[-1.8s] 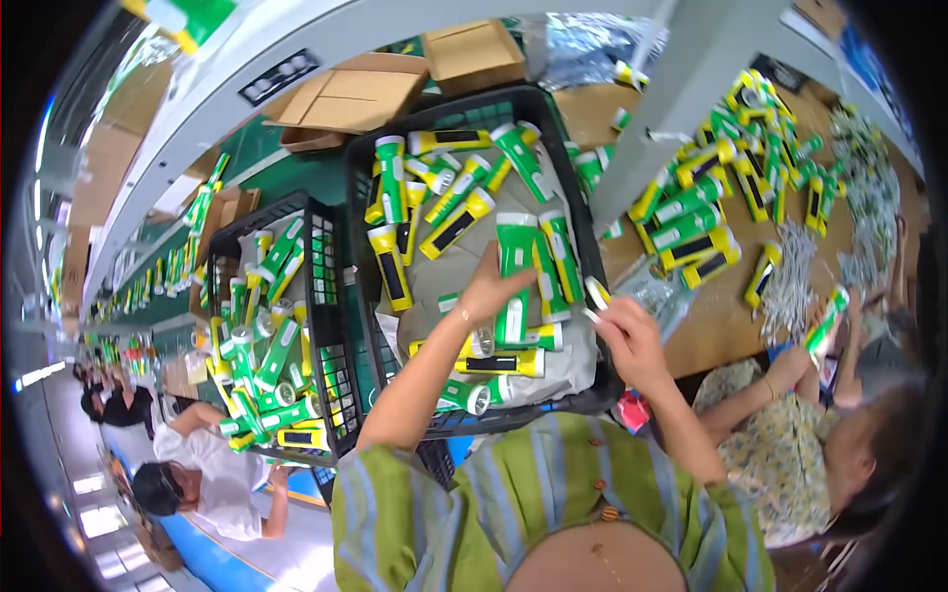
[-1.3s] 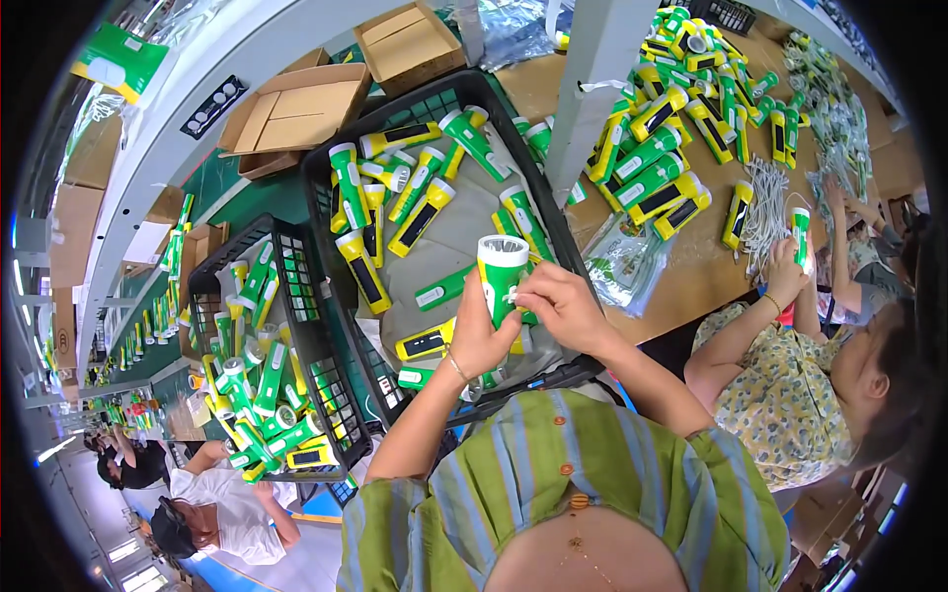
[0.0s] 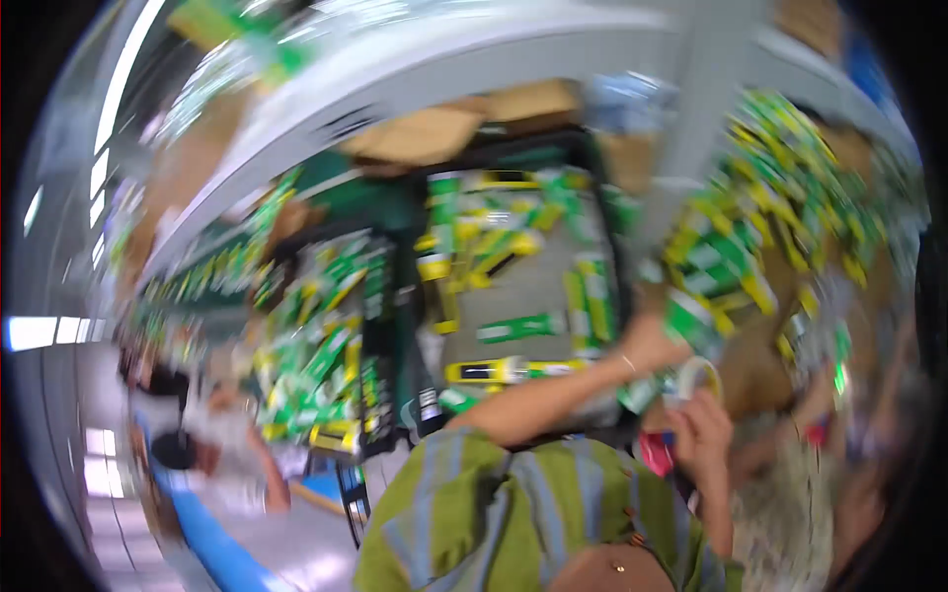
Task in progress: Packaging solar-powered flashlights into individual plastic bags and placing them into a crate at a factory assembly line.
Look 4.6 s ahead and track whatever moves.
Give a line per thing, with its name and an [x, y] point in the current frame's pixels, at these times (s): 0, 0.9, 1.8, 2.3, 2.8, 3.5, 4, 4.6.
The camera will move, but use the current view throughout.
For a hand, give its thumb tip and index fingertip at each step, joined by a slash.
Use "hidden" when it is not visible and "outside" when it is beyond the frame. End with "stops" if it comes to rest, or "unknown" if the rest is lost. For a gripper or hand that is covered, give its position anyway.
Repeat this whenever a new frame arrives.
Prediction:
white and yellow charging cable: [698, 374] [706, 381] [577, 372] [611, 362] [627, 361] [685, 368] [740, 367] [668, 355]
green and yellow flashlight: [671, 343] hidden hidden hidden hidden [680, 215] stops
green and yellow flashlight: [443, 212] [448, 206] [543, 378] [572, 367] [572, 366] [657, 359] [729, 202] [721, 197]
green and yellow flashlight: [501, 256] [501, 256] [501, 256] [501, 256] [501, 256] [501, 256] [501, 256] [521, 259]
left hand: [687, 342]/[679, 317] [475, 203]/[449, 191] [557, 396]/[551, 354] [574, 395]/[564, 342] [570, 387]/[566, 350] [667, 364]/[664, 328] [744, 223]/[725, 189] [527, 269]/[518, 246]
right hand: [681, 405]/[682, 404] [701, 400]/[704, 401] [583, 392]/[582, 388] [585, 391]/[582, 385] [586, 384]/[598, 381] [681, 385]/[685, 382] [733, 381]/[736, 383] [663, 375]/[664, 375]

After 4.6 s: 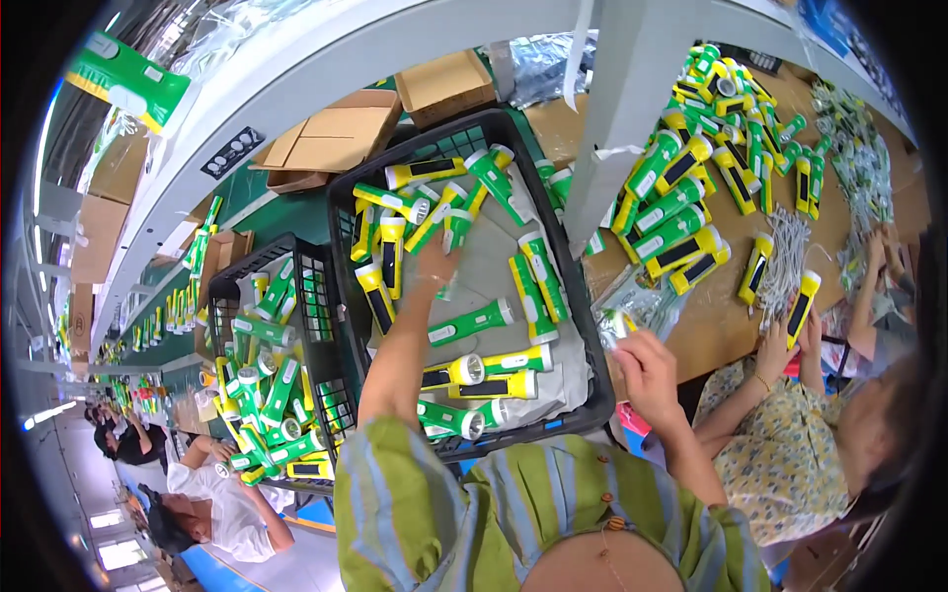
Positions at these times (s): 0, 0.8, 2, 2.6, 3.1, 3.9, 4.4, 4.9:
white and yellow charging cable: [622, 326] [577, 326] [699, 328] [648, 333] [547, 336] [595, 329] [612, 355] [689, 339]
green and yellow flashlight: [450, 252] [532, 335] [654, 169] [658, 182] stops
green and yellow flashlight: [470, 323] [470, 323] [470, 323] [478, 317] [515, 344] [546, 345] [584, 343] [696, 250]
left hand: [459, 260]/[446, 238] [532, 352]/[525, 319] [666, 183]/[639, 160] [474, 330]/[472, 305] [527, 360]/[516, 317] [547, 360]/[542, 331] [599, 350]/[597, 311] [715, 241]/[691, 226]
right hand: [621, 347]/[622, 347] [548, 355]/[551, 348] [679, 348]/[683, 349] [640, 357]/[642, 355] [541, 358]/[538, 354] [562, 354]/[573, 346] [616, 364]/[616, 359] [687, 353]/[690, 354]

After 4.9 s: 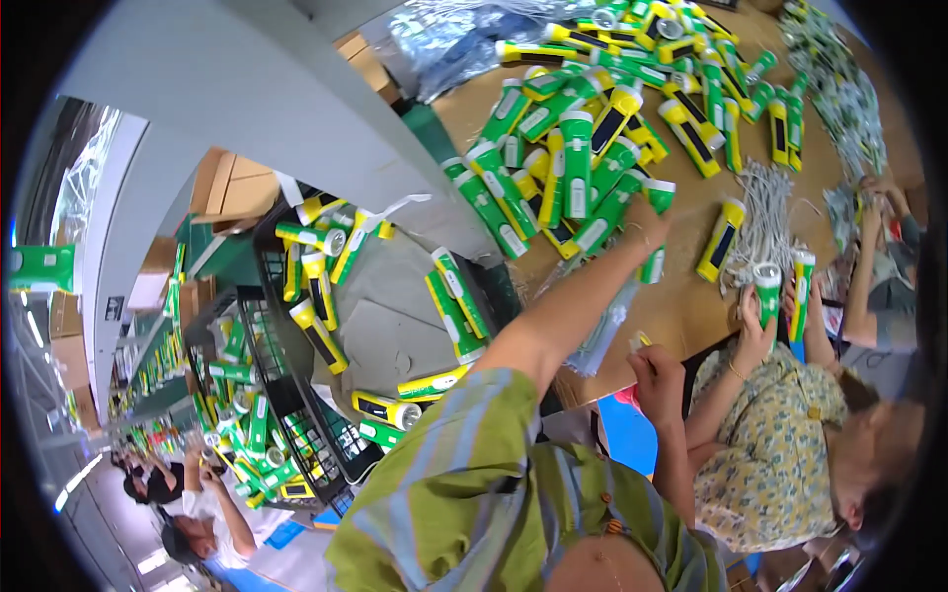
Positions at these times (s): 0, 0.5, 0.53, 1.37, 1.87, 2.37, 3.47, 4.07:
white and yellow charging cable: [640, 342] [595, 344] [587, 345] [482, 376] [516, 364] [520, 372] [615, 325] [482, 343]
green and yellow flashlight: [653, 228] [708, 236] stops
green and yellow flashlight: [452, 315] [458, 315] [459, 313] [450, 391] [456, 380] [471, 392] [592, 164] [592, 164]
green and yellow flashlight: [461, 293] [461, 293] [461, 293] [461, 293] [461, 293] [461, 293] [461, 293] [449, 350]
left hand: [673, 218]/[645, 202] [456, 319]/[472, 301] [455, 318]/[473, 299] [464, 397]/[464, 357] [464, 390]/[457, 358] [485, 393]/[480, 356] [484, 311]/[463, 300] [468, 372]/[449, 332]
right hand: [637, 359]/[641, 359] [590, 362]/[596, 362] [581, 365]/[588, 364] [478, 401]/[476, 395] [474, 397]/[485, 390] [496, 395]/[511, 384] [599, 348]/[604, 349] [474, 376]/[469, 369]

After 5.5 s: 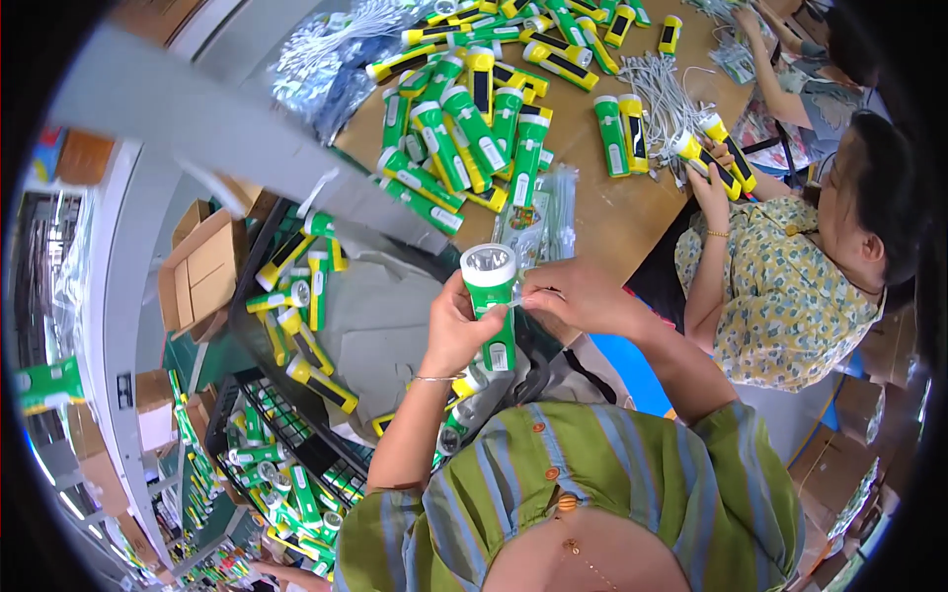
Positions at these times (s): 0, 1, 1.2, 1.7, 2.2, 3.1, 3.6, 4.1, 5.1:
white and yellow charging cable: [521, 296] [557, 244] [505, 280] [435, 351] [434, 364] [486, 350] [572, 250] [558, 248] [426, 372]
green and yellow flashlight: [492, 303] [509, 128] [509, 128] [509, 128] [509, 128] [509, 128] [509, 128] hidden hidden
green and yellow flashlight: [399, 419] [399, 419] [411, 422] [396, 406] [414, 373] [455, 360] [475, 172] hidden hidden
green and yellow flashlight: [305, 340] [305, 340] [305, 340] [305, 340] [305, 340] [305, 340] [305, 340] [305, 340] [400, 403]
left hand: [504, 306]/[493, 272] [478, 314]/[473, 296] [416, 418]/[411, 396] [391, 396]/[391, 359] [438, 386]/[390, 350] [475, 364]/[456, 323] [469, 165]/[441, 167] [422, 313]/[409, 300] [398, 379]/[390, 367]
right hand: [527, 308]/[532, 300] [563, 261]/[567, 261] [524, 298]/[528, 297] [458, 363]/[459, 362] [444, 379]/[440, 377] [493, 357]/[491, 348] [560, 276]/[564, 274] [567, 264]/[574, 263] [448, 382]/[452, 379]

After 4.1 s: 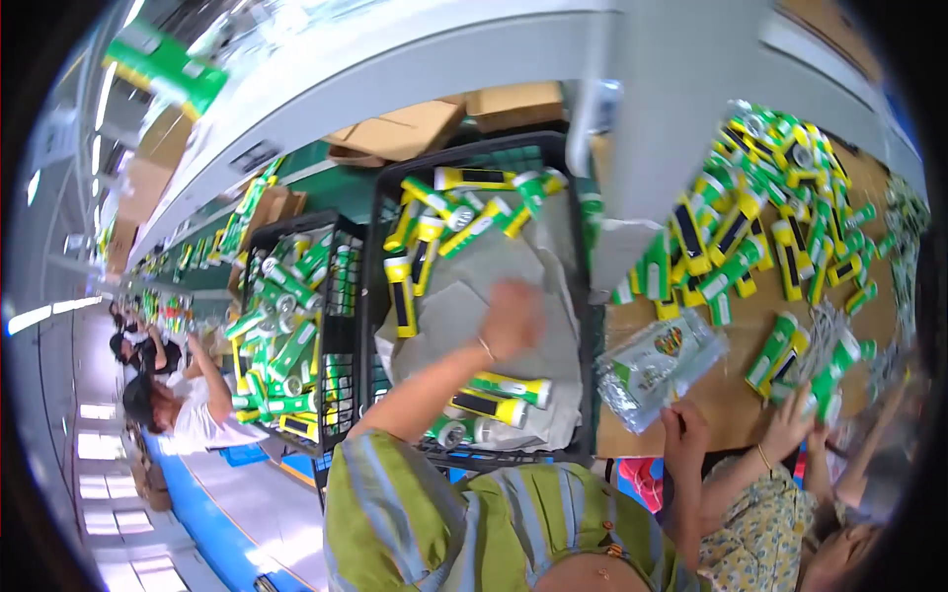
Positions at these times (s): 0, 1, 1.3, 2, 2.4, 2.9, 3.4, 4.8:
white and yellow charging cable: [674, 394] [513, 390] [504, 389] [566, 391] [570, 396] [671, 420] [671, 408] [535, 373]
green and yellow flashlight: [425, 252] [461, 382] [470, 398] [494, 392] [514, 404] [640, 356] [712, 227] [712, 227]
green and yellow flashlight: [476, 226] [476, 226] [476, 226] [476, 226] [476, 226] [476, 226] [476, 226] [501, 372]
left hand: [534, 329]/[536, 311] [476, 364]/[477, 346] [486, 412]/[484, 361] [490, 406]/[489, 371] [518, 414]/[527, 373] [665, 349]/[658, 321] [704, 301]/[705, 262] [493, 401]/[499, 350]
right hand: [668, 411]/[672, 415] [521, 414]/[525, 414] [491, 415]/[490, 409] [514, 406]/[525, 397] [529, 418]/[546, 414] [631, 444]/[634, 443] [656, 426]/[660, 426] [509, 398]/[509, 393]

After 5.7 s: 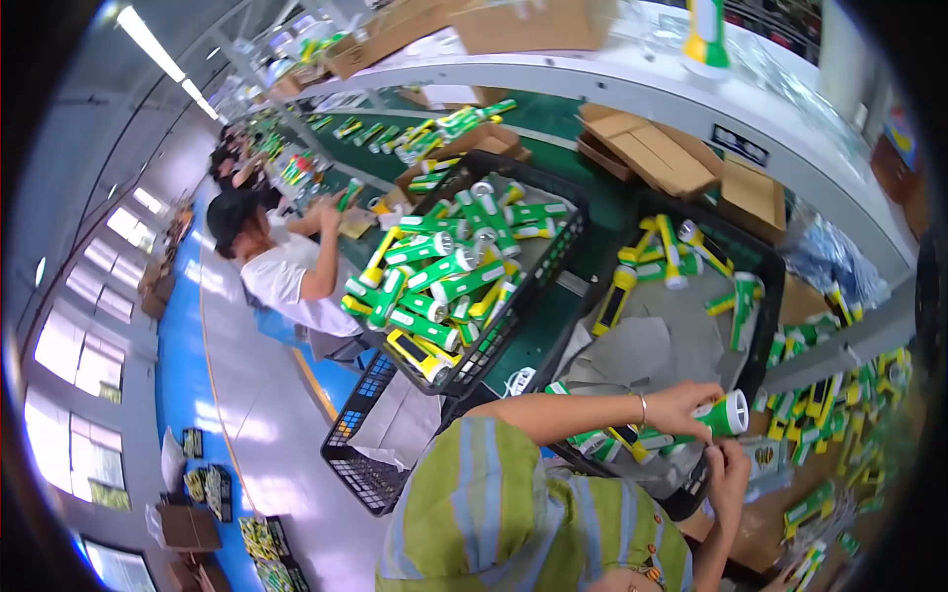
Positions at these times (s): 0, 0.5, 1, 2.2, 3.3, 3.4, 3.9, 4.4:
white and yellow charging cable: [759, 470] [778, 497] [760, 505] [707, 388] [706, 428] [700, 445] [759, 494] [744, 466]
green and yellow flashlight: [708, 419] [777, 442] [847, 413] hidden [846, 433] stops
green and yellow flashlight: [742, 308] [742, 308] hidden [677, 386] [702, 415] [707, 426] [769, 434] [768, 428]
green and yellow flashlight: hidden [663, 406] [663, 406] hidden hidden hidden hidden [648, 422]
left hand: [704, 442]/[720, 406] [783, 435]/[781, 415] [851, 407]/[850, 385] [672, 404]/[680, 366] [682, 429]/[697, 400] [690, 436]/[707, 408] [759, 444]/[761, 421] [637, 425]/[650, 411]
right hand: [715, 444]/[715, 439] [745, 509]/[749, 510] [749, 512]/[751, 516] [693, 417]/[695, 410] [690, 433]/[698, 432] [696, 448]/[702, 445] [743, 498]/[742, 501] [730, 477]/[731, 478]

